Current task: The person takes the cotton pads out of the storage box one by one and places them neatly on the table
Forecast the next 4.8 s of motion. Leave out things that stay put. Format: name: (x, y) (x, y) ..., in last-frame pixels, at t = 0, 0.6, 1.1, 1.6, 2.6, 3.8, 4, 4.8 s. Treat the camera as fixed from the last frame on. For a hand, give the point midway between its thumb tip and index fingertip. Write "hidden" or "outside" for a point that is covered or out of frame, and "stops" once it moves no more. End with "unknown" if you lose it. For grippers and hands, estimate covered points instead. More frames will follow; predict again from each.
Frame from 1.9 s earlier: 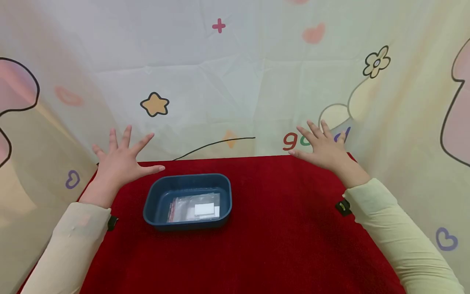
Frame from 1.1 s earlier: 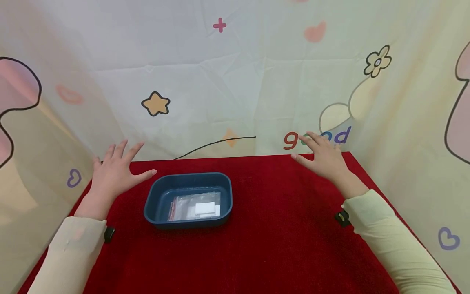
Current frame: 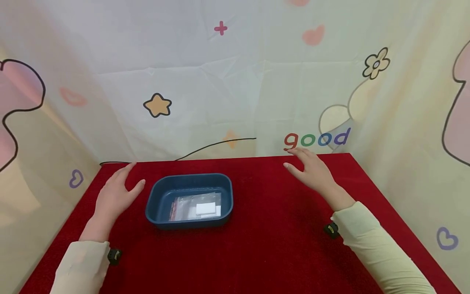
left hand: (149, 172) (151, 179) (155, 183) (156, 185) (160, 186) stops
right hand: (286, 157) (274, 164) (261, 169) (249, 171) (231, 170) (211, 172) (209, 172) (203, 178)

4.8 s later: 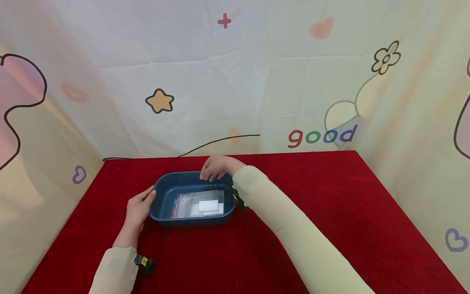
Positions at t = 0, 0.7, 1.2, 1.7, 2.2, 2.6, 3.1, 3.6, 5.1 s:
clear zip bag with white cotton pad: (201, 202) (201, 202) (201, 202) (201, 202) (201, 204) (199, 202) (199, 199) (198, 196) (194, 179)
right hand: (206, 176) (204, 182) (204, 186) (207, 190) (208, 194) (209, 192) (208, 189) (207, 185) (202, 172)

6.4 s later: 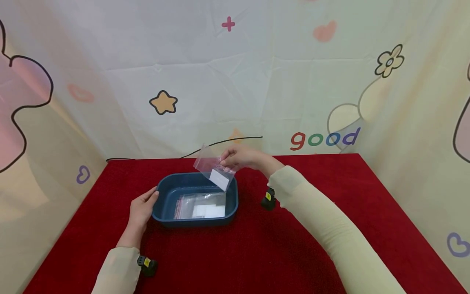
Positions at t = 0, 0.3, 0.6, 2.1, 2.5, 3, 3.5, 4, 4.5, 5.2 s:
clear zip bag with white cotton pad: (215, 169) (220, 167) (225, 167) (251, 179) (250, 183) (250, 189) (252, 194) (254, 196) stops
right hand: (224, 163) (229, 161) (234, 162) (257, 174) (257, 180) (256, 185) (259, 190) (264, 194) (266, 195) (266, 198)

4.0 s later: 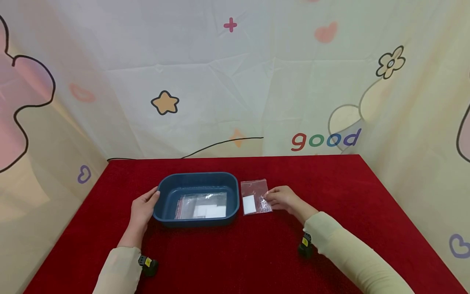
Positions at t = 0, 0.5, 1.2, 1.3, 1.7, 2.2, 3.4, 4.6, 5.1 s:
clear zip bag with white cotton pad: (256, 197) (256, 197) (256, 198) (256, 198) (256, 198) (263, 186) stops
right hand: (265, 195) (267, 196) (267, 198) (267, 198) (268, 197) (269, 195) (248, 160) (219, 164) (211, 169)

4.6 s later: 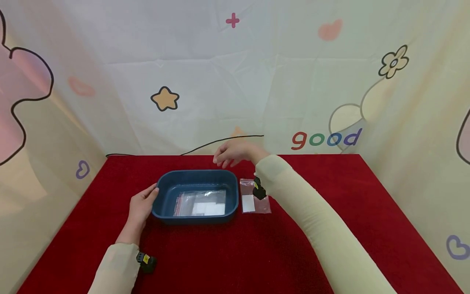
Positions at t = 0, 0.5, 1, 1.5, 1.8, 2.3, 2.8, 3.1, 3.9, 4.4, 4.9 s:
right hand: (219, 162) (211, 167) (206, 172) (204, 178) (205, 182) (207, 185) (210, 189) (209, 190) (208, 186) (208, 184) (207, 180)

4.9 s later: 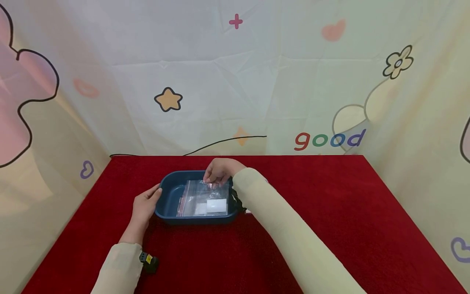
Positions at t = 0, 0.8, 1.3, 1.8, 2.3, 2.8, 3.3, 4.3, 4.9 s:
clear zip bag with white cotton pad: (207, 198) (209, 188) (211, 182) (215, 172) (229, 159) (250, 158) (262, 162) (274, 181) (276, 192)
right hand: (210, 181) (210, 174) (209, 168) (214, 157) (232, 142) (253, 140) (265, 147) (277, 167) (283, 179)

